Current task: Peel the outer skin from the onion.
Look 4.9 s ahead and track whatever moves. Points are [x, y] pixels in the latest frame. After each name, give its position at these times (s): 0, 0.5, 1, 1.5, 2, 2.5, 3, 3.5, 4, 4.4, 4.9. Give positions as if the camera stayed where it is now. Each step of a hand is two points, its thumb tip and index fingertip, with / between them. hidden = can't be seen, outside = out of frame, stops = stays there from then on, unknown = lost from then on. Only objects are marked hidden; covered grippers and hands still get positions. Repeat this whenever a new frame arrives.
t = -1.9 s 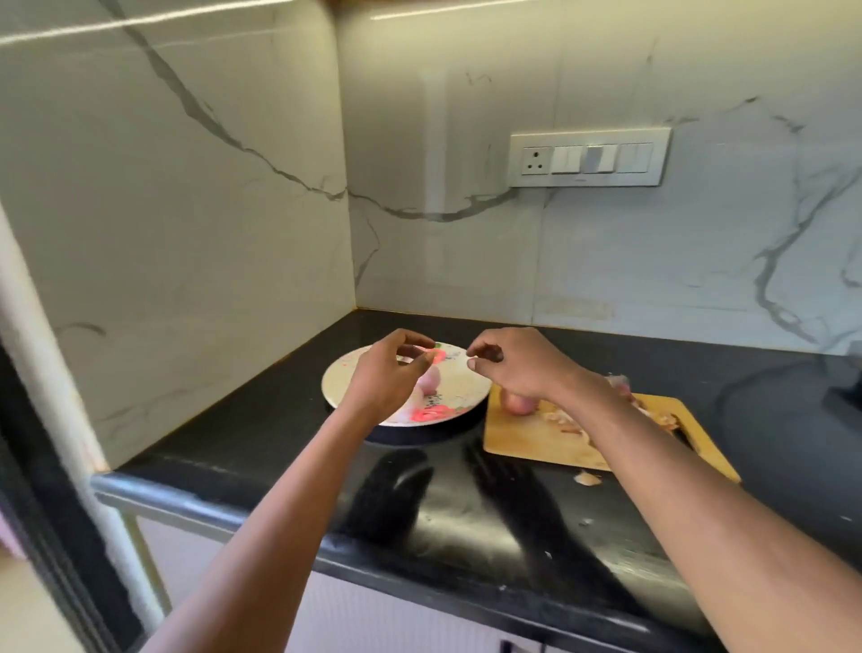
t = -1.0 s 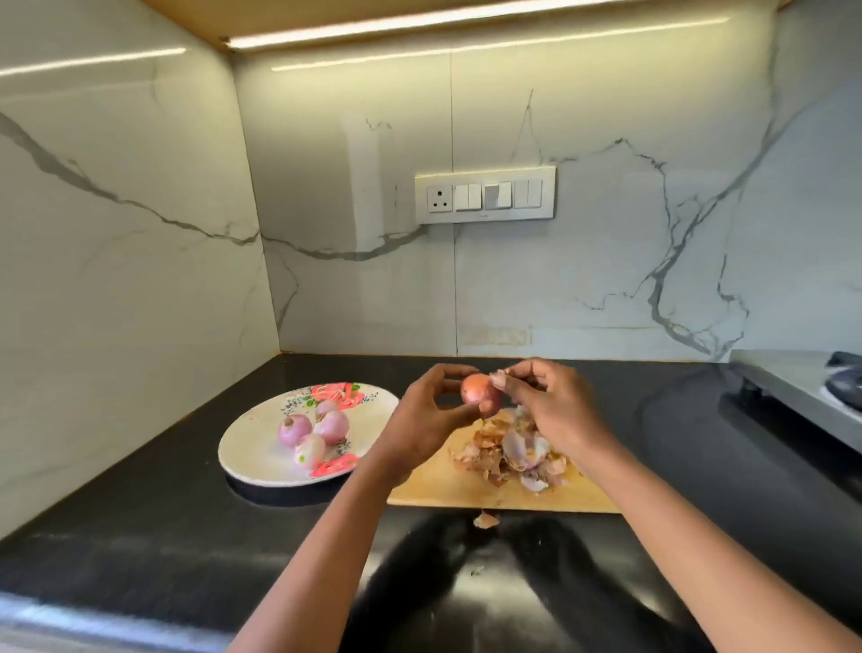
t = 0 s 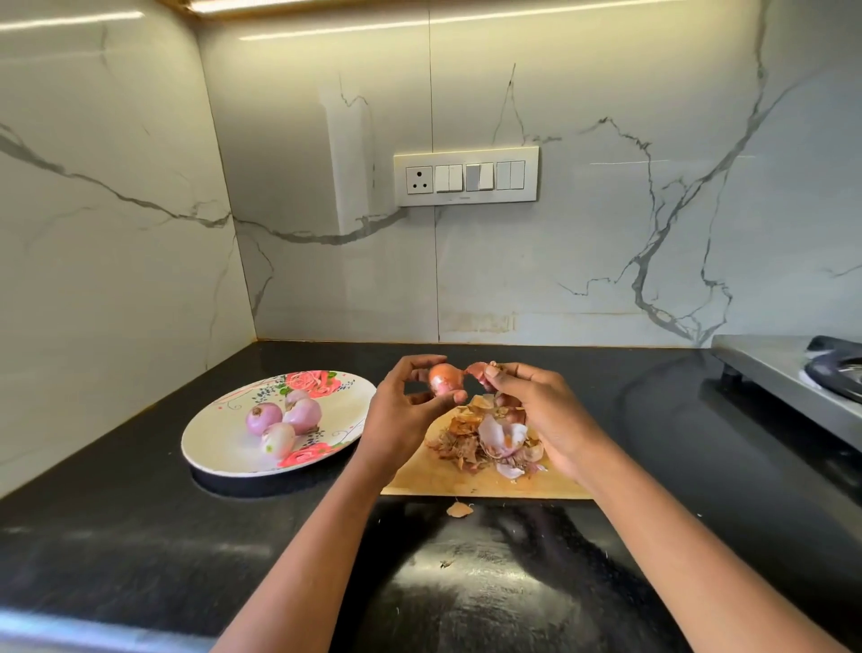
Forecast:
small red onion: [446, 381] [451, 381] [465, 385] [459, 382] [458, 380] [466, 386] [463, 378] [463, 378] [451, 371] [453, 378] [456, 372]
left hand: [468, 394]/[446, 356] [447, 383]/[444, 368] [466, 392]/[461, 373] [460, 391]/[455, 371] [468, 387]/[453, 364] [465, 400]/[461, 369] [465, 394]/[463, 371] [454, 378]/[467, 361] [433, 374]/[448, 363] [441, 377]/[449, 371] [446, 375]/[449, 361]
right hand: [488, 370]/[474, 376] [484, 389]/[484, 379] [484, 381]/[484, 381] [500, 374]/[493, 371] [472, 388]/[477, 371] [488, 387]/[493, 369] [478, 378]/[477, 366] [477, 369]/[471, 361] [495, 379]/[491, 380] [459, 402]/[464, 364] [476, 373]/[473, 361]

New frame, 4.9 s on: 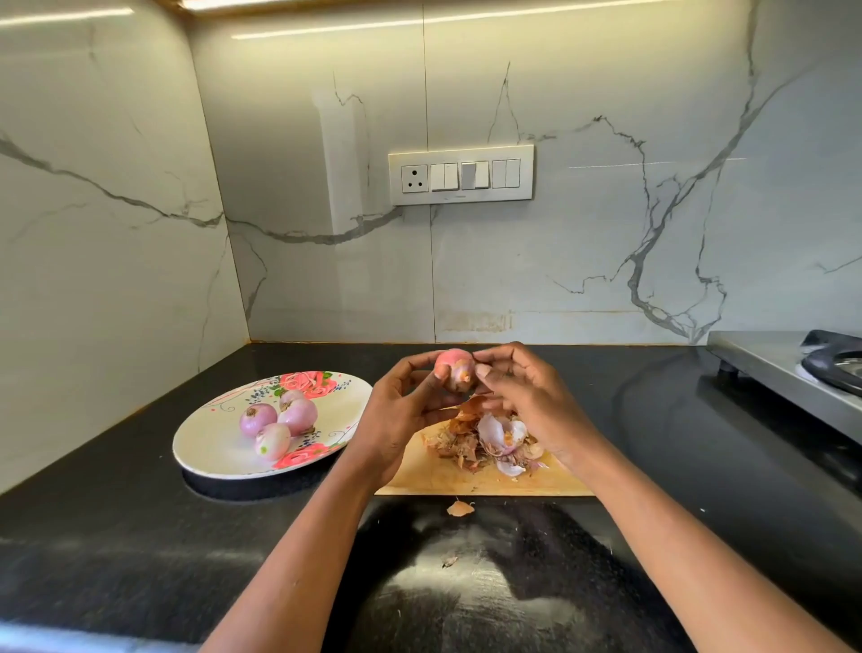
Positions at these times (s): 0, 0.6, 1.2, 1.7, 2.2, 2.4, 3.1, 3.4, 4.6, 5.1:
small red onion: [455, 369] [467, 374] [468, 379] [457, 371] [454, 382] [453, 382] [445, 379] [443, 374] [459, 387] [460, 388]
left hand: [446, 372]/[447, 359] [469, 387]/[463, 353] [462, 381]/[461, 361] [438, 367]/[454, 354] [442, 374]/[457, 369] [443, 375]/[456, 367] [433, 365]/[446, 355] [427, 363]/[434, 358] [443, 374]/[458, 371] [444, 376]/[458, 366]
right hand: [475, 370]/[473, 358] [475, 370]/[471, 360] [478, 366]/[473, 352] [473, 366]/[467, 351] [461, 389]/[460, 372] [467, 385]/[465, 375] [472, 395]/[474, 390] [499, 378]/[497, 368] [486, 392]/[488, 388] [478, 388]/[478, 381]

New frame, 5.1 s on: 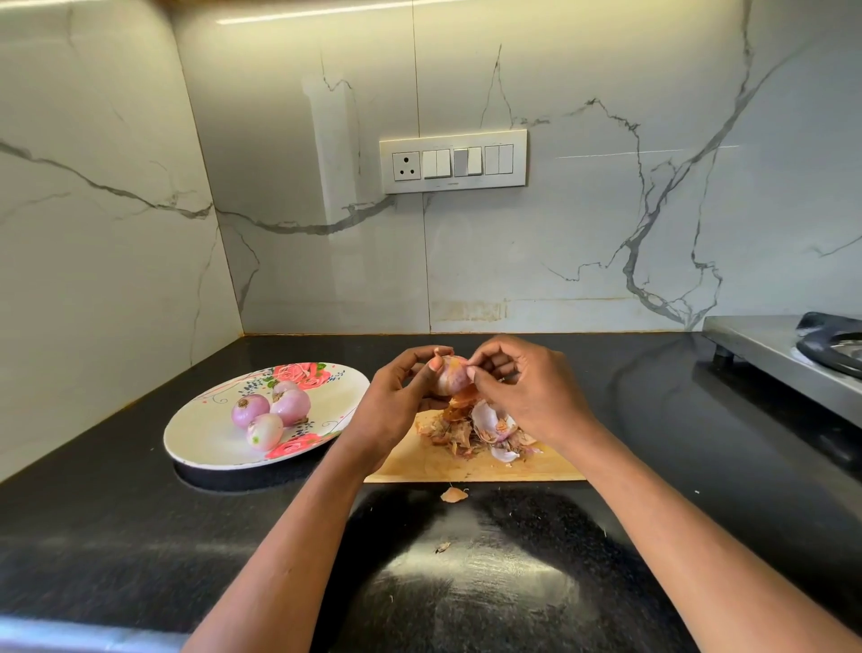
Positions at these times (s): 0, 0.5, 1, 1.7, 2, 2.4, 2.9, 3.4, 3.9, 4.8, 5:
small red onion: [453, 374] [453, 363] [452, 361] [451, 360] [451, 361] [443, 354] [450, 364] [458, 368] [448, 352] [449, 368] [452, 373]
left hand: [436, 363]/[450, 353] [448, 368]/[442, 344] [455, 378]/[444, 346] [451, 376]/[441, 347] [453, 377]/[438, 345] [449, 371]/[443, 334] [457, 382]/[444, 345] [455, 379]/[455, 349] [431, 358]/[447, 337] [444, 369]/[453, 347] [448, 373]/[460, 352]
right hand: [471, 375]/[471, 367] [480, 353]/[476, 346] [474, 360]/[464, 344] [481, 361]/[464, 341] [466, 357]/[469, 344] [491, 358]/[488, 348] [468, 359]/[475, 344] [483, 363]/[492, 355] [503, 369]/[499, 361] [473, 363]/[469, 354] [472, 370]/[475, 364]

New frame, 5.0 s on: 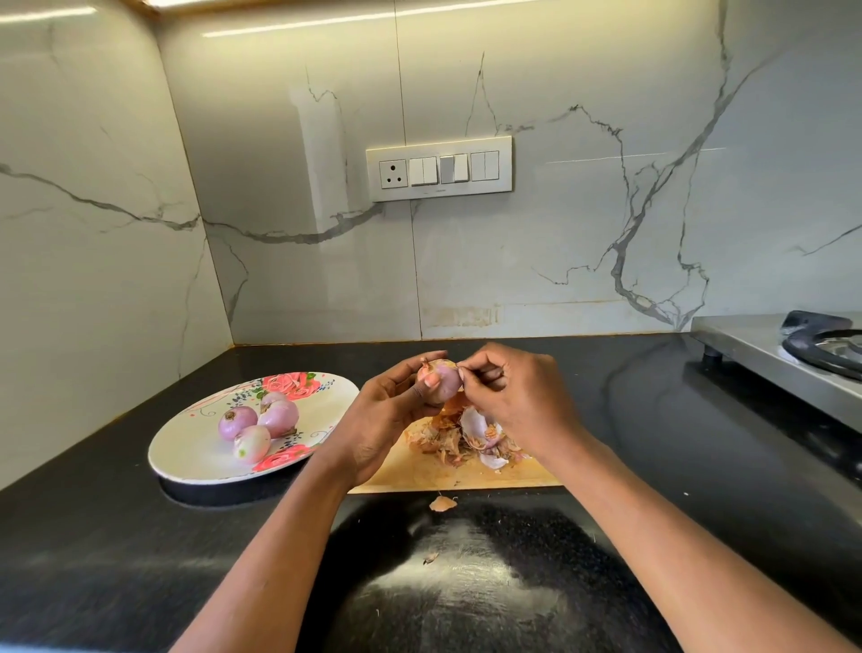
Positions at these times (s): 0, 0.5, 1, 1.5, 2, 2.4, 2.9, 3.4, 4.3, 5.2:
small red onion: [439, 380] [430, 367] [433, 371] [434, 371] [435, 372] [413, 360] [428, 375] [431, 375] [432, 375] [455, 385]
left hand: [435, 380]/[447, 358] [421, 371]/[429, 354] [415, 373]/[425, 354] [442, 384]/[429, 357] [437, 386]/[434, 362] [410, 364]/[412, 347] [418, 363]/[434, 356] [430, 375]/[440, 357] [432, 372]/[437, 354] [446, 382]/[457, 363]
right hand: [460, 376]/[462, 370] [471, 365]/[469, 366] [457, 360]/[444, 354] [458, 372]/[456, 353] [458, 377]/[454, 364] [471, 381]/[454, 376] [440, 382]/[441, 358] [449, 370]/[449, 357] [455, 369]/[451, 359] [478, 363]/[483, 351]

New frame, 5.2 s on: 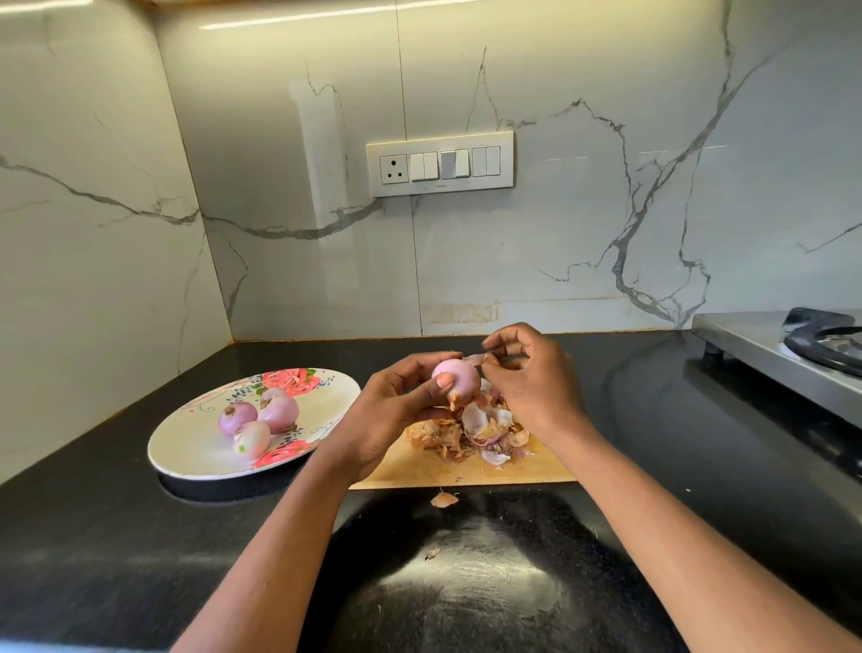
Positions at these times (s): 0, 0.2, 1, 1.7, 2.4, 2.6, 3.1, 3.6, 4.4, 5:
small red onion: [457, 381] [455, 378] [448, 386] [432, 372] [437, 374] [434, 373] [438, 373] [431, 369] stops
left hand: [447, 378]/[459, 359] [444, 375]/[458, 359] [448, 381]/[447, 368] [426, 365]/[421, 365] [427, 367]/[435, 356] [425, 367]/[432, 356] [429, 367]/[437, 355] [430, 367]/[431, 351] stops
right hand: [480, 359]/[485, 347] [475, 362]/[472, 357] [464, 369]/[464, 359] [446, 371]/[445, 353] [461, 369]/[456, 359] [449, 374]/[449, 360] [462, 372]/[461, 367] [448, 369]/[454, 350] [450, 369]/[449, 356] [444, 376]/[447, 357]

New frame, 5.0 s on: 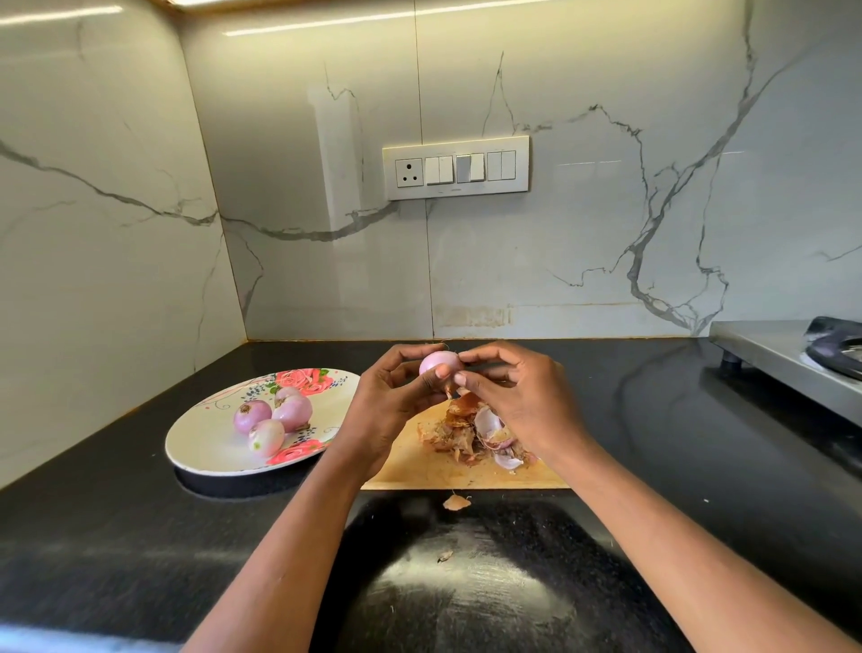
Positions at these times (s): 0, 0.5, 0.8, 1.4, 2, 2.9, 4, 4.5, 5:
right hand: [458, 379]/[461, 360] [472, 362]/[474, 362] [493, 365]/[493, 367] [461, 371]/[460, 353] [460, 372]/[462, 361] [479, 360]/[488, 340] [480, 367]/[467, 351] [460, 370]/[460, 351] [473, 368]/[463, 349]

